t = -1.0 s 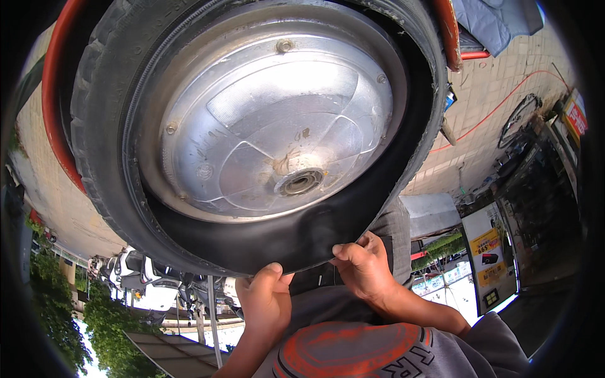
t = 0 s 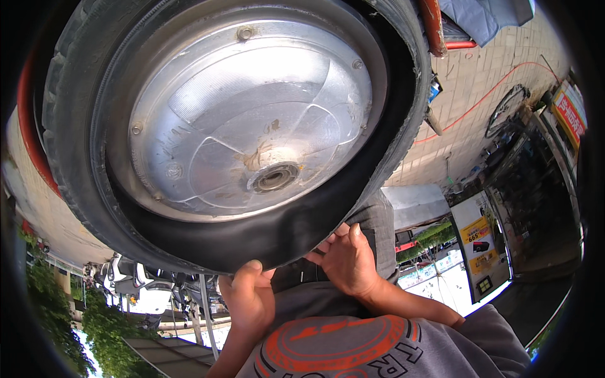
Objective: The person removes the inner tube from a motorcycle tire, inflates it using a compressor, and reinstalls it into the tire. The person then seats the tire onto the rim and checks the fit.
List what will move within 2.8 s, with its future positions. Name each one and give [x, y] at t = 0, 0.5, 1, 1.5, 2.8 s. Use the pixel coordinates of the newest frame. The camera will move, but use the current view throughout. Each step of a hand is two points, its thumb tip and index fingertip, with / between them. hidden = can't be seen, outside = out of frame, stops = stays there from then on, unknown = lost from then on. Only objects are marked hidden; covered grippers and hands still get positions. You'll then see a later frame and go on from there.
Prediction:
motorcycle wheel with black tire and silver hub: [244, 123] [230, 115] [224, 126] [225, 123] [227, 120]
left hand: [252, 262]/[241, 235] [160, 213]/[137, 200] [231, 265]/[218, 235] [174, 232]/[149, 220] [201, 247]/[165, 222]
right hand: [349, 228]/[315, 216] [278, 215]/[280, 205] [291, 232]/[287, 224] [282, 232]/[291, 243] [313, 203]/[314, 187]

